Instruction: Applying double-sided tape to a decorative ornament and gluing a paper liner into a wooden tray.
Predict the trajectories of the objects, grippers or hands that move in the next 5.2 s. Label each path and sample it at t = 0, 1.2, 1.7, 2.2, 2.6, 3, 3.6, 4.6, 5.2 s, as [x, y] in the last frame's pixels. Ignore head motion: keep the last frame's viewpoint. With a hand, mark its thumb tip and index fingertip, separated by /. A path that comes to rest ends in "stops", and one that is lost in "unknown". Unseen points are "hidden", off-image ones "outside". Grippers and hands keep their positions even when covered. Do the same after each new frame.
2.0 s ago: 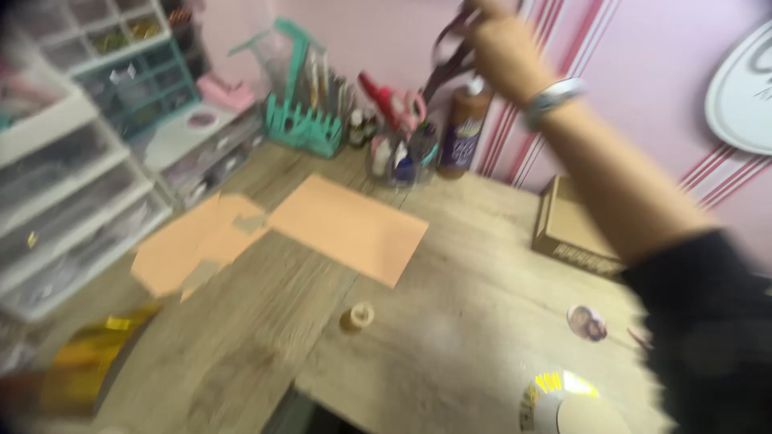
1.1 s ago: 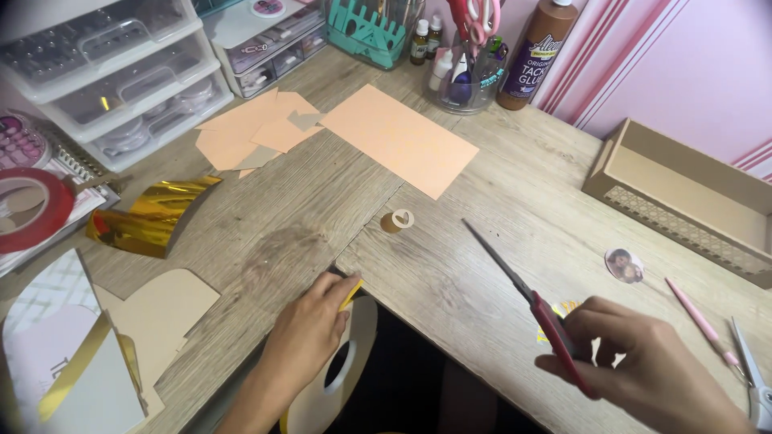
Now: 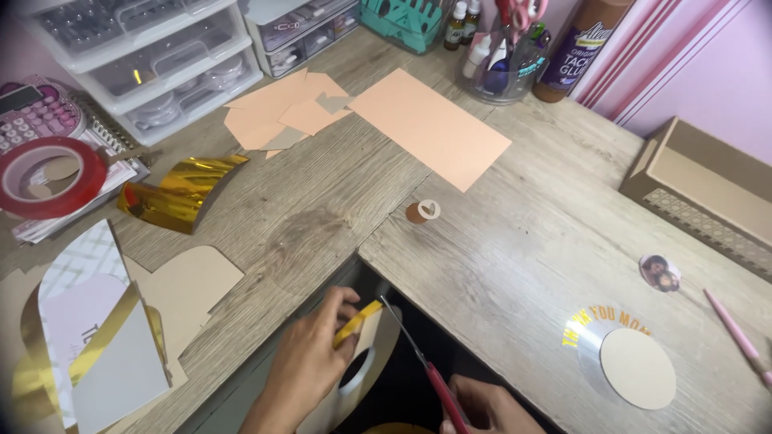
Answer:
red-handled scissors: [428, 366] hidden outside outside outside outside outside outside outside
large roll of yellow-backed double-sided tape: [359, 365] [341, 370] hidden hidden hidden hidden hidden hidden hidden
narrow yellow tape backing strip: [358, 319] [279, 264] [404, 303] [519, 338] [603, 364] [597, 375] [609, 384] [603, 402] [626, 372]
narrow yellow tape backing strip: hidden hidden hidden hidden hidden hidden hidden [594, 405] [613, 355]
left hand: [354, 340]/[357, 303] [279, 333]/[266, 316] unknown

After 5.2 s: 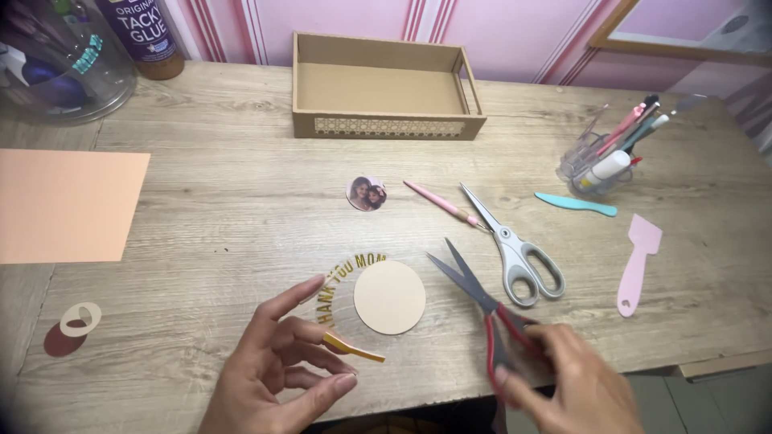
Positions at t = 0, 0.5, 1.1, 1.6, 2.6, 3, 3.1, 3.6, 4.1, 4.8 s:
red-handled scissors: [489, 306] [497, 288] stops
round beige lattice ornament: [390, 297] [390, 297] [377, 328] stops
narrow yellow tape backing strip: [356, 351] [311, 286] [297, 284] [377, 329] [371, 321] [374, 311] stops
narrow yellow tape backing strip: [338, 345] [293, 258] [276, 253] [328, 274] [320, 278] [337, 282] [340, 281] [332, 278] [388, 344] [386, 344]
left hand: [353, 381]/[321, 284] [345, 342]/[285, 278] [325, 332]/[274, 275] [346, 372]/[315, 286] [371, 347]/[321, 298] [368, 348]/[337, 304] [368, 348]/[339, 304] [365, 346]/[334, 300] [357, 402]/[381, 340] [354, 389]/[372, 348]
right hand: [497, 379]/[516, 338] [409, 334]/[434, 268] [385, 369]/[399, 285] [408, 327]/[407, 325] [397, 316]/[398, 314] [394, 307]/[398, 307] [396, 306]/[401, 305] [395, 344]/[386, 300] [416, 333]/[416, 330] [403, 334]/[405, 337]

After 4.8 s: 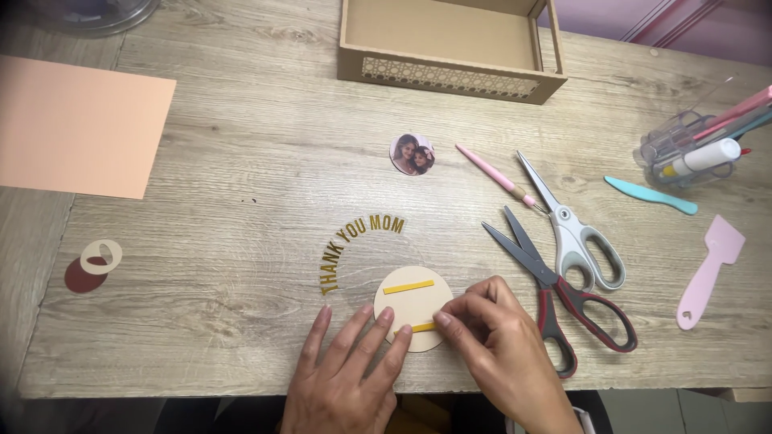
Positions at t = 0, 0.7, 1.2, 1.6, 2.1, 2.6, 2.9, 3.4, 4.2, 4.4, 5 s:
round beige lattice ornament: [414, 309] [414, 309] [422, 312] [445, 347] [438, 318] [439, 317] [447, 359] [472, 308] [436, 335] [432, 329] [476, 315]
narrow yellow tape backing strip: [408, 287] [408, 287] [418, 289] [448, 319] [440, 298] [442, 302] [264, 316] [15, 335] [7, 346] stops
narrow yellow tape backing strip: [422, 327] [423, 324] [426, 330] [441, 376] hidden hidden hidden [452, 327] [418, 345] [414, 338] [101, 282]
left hand: [384, 370]/[408, 331] [378, 365]/[401, 335] [435, 352]/[402, 271] [434, 404]/[410, 309] [447, 338]/[434, 326] [444, 337]/[436, 332] [332, 329]/[331, 315] [4, 380]/[21, 352] [424, 366]/[419, 365] [425, 367]/[418, 363] [104, 297]/[105, 300]
right hand: [440, 318]/[441, 320] [449, 368]/[450, 312] [458, 329]/[459, 294] [515, 329]/[436, 295] [459, 364]/[436, 262] [457, 364]/[442, 263] [480, 407]/[438, 285] [448, 252]/[422, 281] [467, 385]/[436, 265] [464, 377]/[435, 262] [528, 349]/[471, 244]

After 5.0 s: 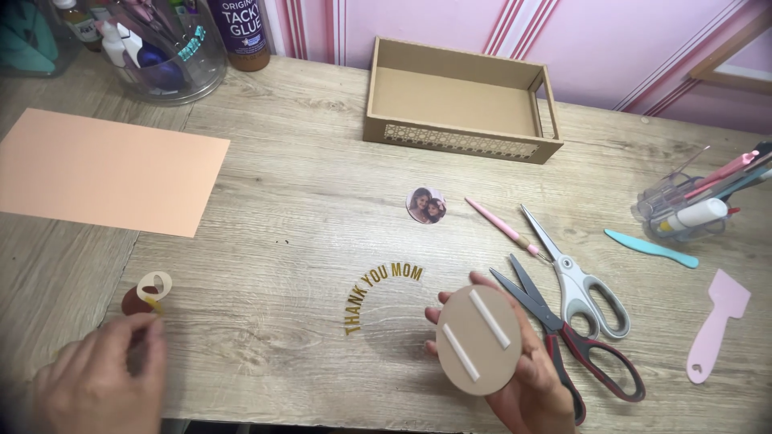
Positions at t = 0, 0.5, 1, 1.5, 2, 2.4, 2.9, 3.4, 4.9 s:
round beige lattice ornament: [478, 340] [462, 328] [390, 328] [423, 339] [427, 354] [432, 356] [418, 343] [554, 310] [514, 289]
narrow yellow tape backing strip: [152, 304] [157, 286] stops
left hand: [154, 317]/[155, 319] [414, 408]/[409, 274] [345, 401]/[418, 252] [426, 408]/[449, 278] [423, 407]/[454, 307] [409, 381]/[429, 260] [390, 368]/[419, 270] [377, 384]/[372, 332] [385, 370]/[378, 325]
right hand: [520, 366]/[474, 279] [520, 317]/[448, 274] [490, 380]/[498, 251] [426, 387]/[445, 341] [448, 363]/[446, 354] [473, 358]/[475, 346] [456, 346]/[468, 338] [574, 308]/[576, 307] [534, 294]/[533, 292]

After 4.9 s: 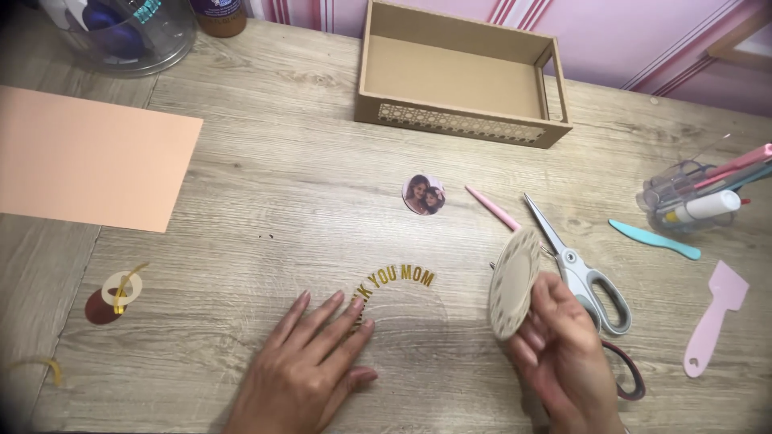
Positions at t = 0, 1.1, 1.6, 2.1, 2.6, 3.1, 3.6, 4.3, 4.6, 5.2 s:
round beige lattice ornament: [515, 283] [405, 316] [404, 313] stops
clear disc with gold THANK YOU MOM lettering: [398, 313] [394, 295] stops
left hand: [379, 371]/[371, 324] [398, 353]/[369, 279] [393, 350]/[373, 284] [386, 342]/[376, 291] [385, 344]/[374, 286] [387, 345]/[368, 279] [387, 348]/[365, 276] [385, 342]/[366, 279] stops
right hand: [536, 289]/[534, 287] [438, 355]/[442, 292] [432, 350]/[438, 291] stops

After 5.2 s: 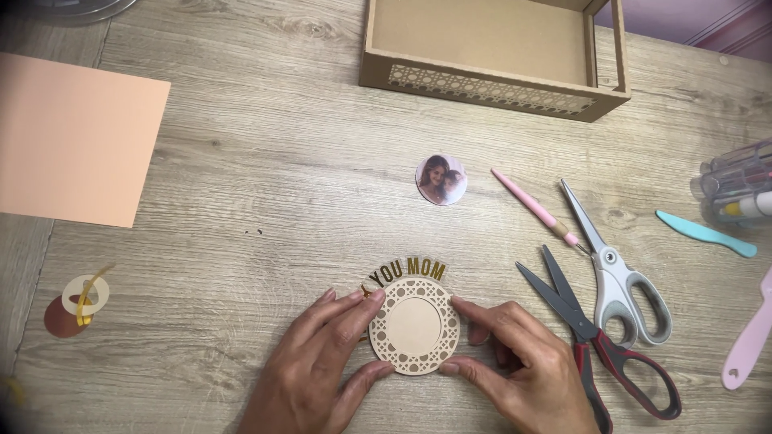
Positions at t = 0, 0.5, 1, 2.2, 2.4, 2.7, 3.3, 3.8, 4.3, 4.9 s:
left hand: [395, 362]/[378, 299] [395, 362]/[375, 297] [393, 360]/[378, 298] [394, 361]/[394, 323] [395, 361]/[392, 323] [392, 361]/[392, 322] [393, 370]/[396, 324] [412, 433]/[410, 368] outside/[419, 338] [389, 347]/[361, 280]
right hand: [444, 369]/[452, 299] [443, 369]/[452, 300] [443, 370]/[453, 300] [443, 369]/[452, 302] [443, 369]/[451, 301] [446, 370]/[453, 303] [423, 363]/[428, 297] [423, 417]/[426, 308] outside/[429, 362] [439, 353]/[453, 294]

